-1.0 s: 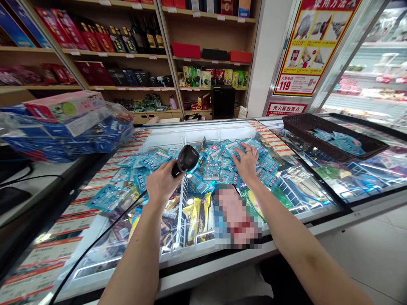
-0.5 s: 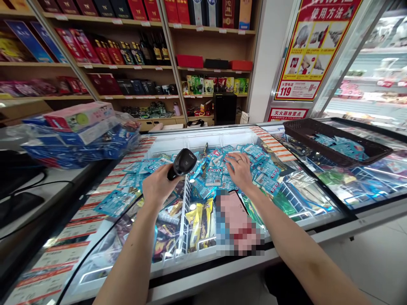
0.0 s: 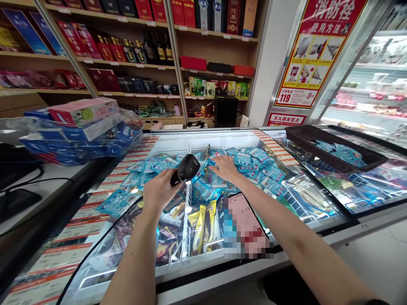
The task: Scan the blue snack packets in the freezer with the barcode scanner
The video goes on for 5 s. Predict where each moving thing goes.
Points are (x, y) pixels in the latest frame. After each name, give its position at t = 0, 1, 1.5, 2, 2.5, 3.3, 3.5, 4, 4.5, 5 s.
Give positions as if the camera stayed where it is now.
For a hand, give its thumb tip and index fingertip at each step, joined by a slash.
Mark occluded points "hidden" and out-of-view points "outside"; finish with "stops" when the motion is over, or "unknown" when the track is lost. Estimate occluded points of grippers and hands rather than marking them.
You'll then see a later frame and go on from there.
black barcode scanner: (187, 169) (199, 171) (208, 173) (211, 175) (212, 173) (194, 169) (190, 168) (177, 164) (166, 168) (172, 170)
blue snack packet: hidden (227, 158) (230, 160) (230, 161) (229, 161) (240, 161) (240, 160) hidden hidden hidden
left hand: (181, 180)/(179, 172) (193, 182)/(191, 173) (202, 184)/(200, 175) (204, 185)/(202, 176) (205, 184)/(203, 175) (190, 180)/(185, 172) (186, 179)/(182, 171) (174, 176)/(169, 169) (161, 181)/(157, 173) (166, 183)/(163, 173)
right hand: (210, 166)/(211, 160) (233, 160)/(235, 160) (237, 164)/(240, 164) (236, 165)/(239, 165) (237, 165)/(239, 165) (241, 164)/(248, 156) (240, 166)/(247, 156) (227, 166)/(225, 162) (193, 173)/(186, 163) (200, 170)/(205, 172)

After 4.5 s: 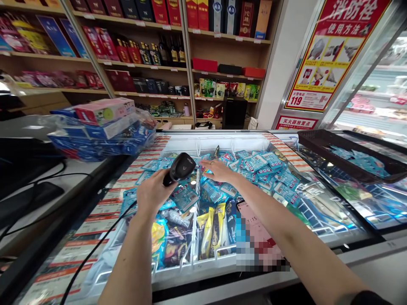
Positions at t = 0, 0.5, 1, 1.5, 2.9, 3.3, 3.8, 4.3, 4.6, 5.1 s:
black barcode scanner: (181, 168) (187, 170) (197, 175) (217, 180) (230, 177) (230, 177) (232, 178) (224, 176) (219, 173) (216, 176)
blue snack packet: hidden (213, 170) (219, 168) (245, 165) (247, 168) (249, 166) (250, 162) (247, 168) hidden hidden
left hand: (176, 180)/(172, 172) (181, 183)/(177, 173) (190, 186)/(188, 176) (209, 189)/(209, 180) (222, 185)/(223, 176) (223, 186)/(223, 178) (223, 187)/(222, 178) (217, 185)/(216, 176) (213, 184)/(211, 175) (209, 186)/(208, 177)
right hand: (205, 174)/(199, 163) (213, 172)/(218, 173) (221, 169)/(225, 162) (256, 166)/(253, 161) (257, 166)/(256, 161) (259, 163)/(259, 159) (261, 162)/(261, 159) (257, 165)/(256, 161) (239, 185)/(239, 171) (238, 183)/(238, 171)

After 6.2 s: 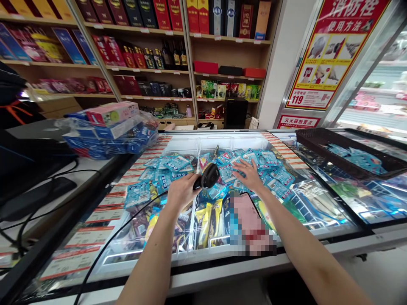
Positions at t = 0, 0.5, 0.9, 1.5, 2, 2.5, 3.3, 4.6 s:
black barcode scanner: (209, 176) (182, 180) (169, 185) (170, 186) (199, 188) (219, 179) (220, 177) (209, 178)
blue snack packet: hidden hidden hidden (205, 175) (219, 171) (230, 168) (231, 168) hidden
left hand: (200, 186)/(201, 177) (173, 192)/(174, 182) (160, 198)/(159, 187) (162, 199)/(161, 188) (189, 198)/(191, 186) (211, 187)/(213, 178) (211, 186)/(212, 177) (201, 189)/(202, 176)
right hand: (234, 174)/(232, 168) (232, 176)/(230, 171) (193, 188)/(199, 182) (205, 185)/(209, 170) (228, 173)/(225, 161) (238, 168)/(236, 161) (237, 167)/(235, 162) (244, 167)/(251, 159)

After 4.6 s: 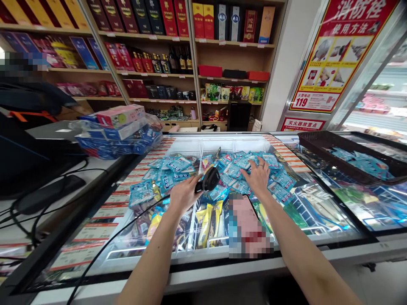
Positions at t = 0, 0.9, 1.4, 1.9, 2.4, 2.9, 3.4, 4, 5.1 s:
black barcode scanner: (209, 180) (133, 172) (162, 164) (181, 164) (192, 162) (196, 161) (210, 159) (226, 177) (226, 175)
bunch of blue snack packets: (163, 175) (167, 174) (181, 180) (202, 181) (211, 178) (215, 179) (215, 179) hidden hidden
left hand: (201, 190)/(202, 177) (142, 178)/(143, 178) (168, 168)/(170, 168) (188, 169)/(188, 169) (200, 167)/(197, 167) (199, 169)/(194, 168) (211, 171)/(207, 167) (218, 184)/(217, 178) (218, 183)/(218, 176)
right hand: (243, 169)/(251, 161) (171, 168)/(174, 158) (175, 173)/(175, 165) (210, 163)/(209, 159) (222, 164)/(217, 166) (216, 177)/(219, 169) (241, 163)/(240, 165) (244, 167)/(245, 169) (245, 168)/(243, 168)

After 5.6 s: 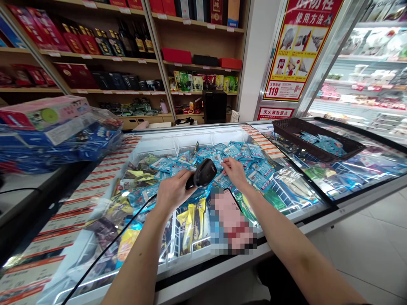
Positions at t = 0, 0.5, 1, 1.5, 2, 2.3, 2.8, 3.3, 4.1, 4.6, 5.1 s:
black barcode scanner: (203, 174) (204, 173) (201, 172) (188, 167) (185, 168) (184, 168) (185, 168) (194, 173) (197, 173) (185, 168) (178, 166)
blue snack packet: (216, 162) (218, 159) (220, 156) (224, 155) hidden hidden hidden hidden hidden hidden hidden
blue snack packet: hidden hidden hidden hidden hidden hidden (208, 171) (217, 157) (219, 156) (224, 155) (226, 158)
left hand: (195, 184)/(194, 175) (195, 185)/(194, 174) (193, 184)/(192, 174) (183, 179)/(179, 172) (181, 179)/(176, 174) (180, 180)/(175, 172) (181, 179)/(176, 174) (188, 184)/(185, 177) (189, 185)/(186, 179) (181, 180)/(176, 176) (177, 178)/(170, 175)
right hand: (222, 163)/(222, 164) (227, 161)/(226, 161) (229, 159)/(229, 157) (232, 157)/(235, 152) (209, 175)/(204, 173) (207, 173)/(207, 170) (208, 171)/(211, 168) (227, 156)/(229, 156) (228, 155)/(231, 156) (234, 154)/(233, 150) (228, 163)/(232, 154)

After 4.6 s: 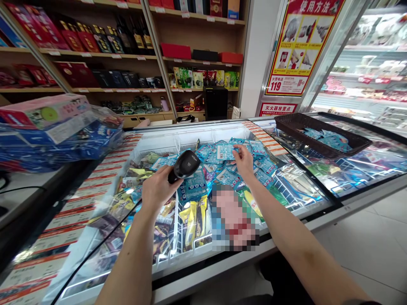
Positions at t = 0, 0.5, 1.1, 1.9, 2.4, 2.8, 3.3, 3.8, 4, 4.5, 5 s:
black barcode scanner: (185, 165) (178, 164) (173, 162) (170, 161) (191, 168) (199, 171) (200, 172) (186, 166) (183, 165) (179, 165) (177, 164)
blue snack packet: hidden hidden hidden (195, 157) (224, 154) (224, 156) (223, 156) (231, 151) (230, 150) (228, 151) hidden
left hand: (181, 178)/(176, 173) (177, 176)/(170, 172) (172, 175)/(166, 173) (169, 174)/(163, 172) (186, 180)/(181, 175) (192, 183)/(189, 177) (192, 184)/(190, 178) (182, 178)/(176, 172) (180, 177)/(174, 172) (177, 177)/(171, 172) (175, 177)/(169, 173)
right hand: (235, 151)/(234, 146) (229, 159)/(233, 151) (196, 182)/(197, 167) (193, 162)/(197, 153) (233, 155)/(236, 155) (232, 155)/(235, 155) (231, 155)/(233, 155) (235, 153)/(241, 146) (235, 155)/(242, 145) (233, 157)/(231, 153) (199, 197)/(196, 179)

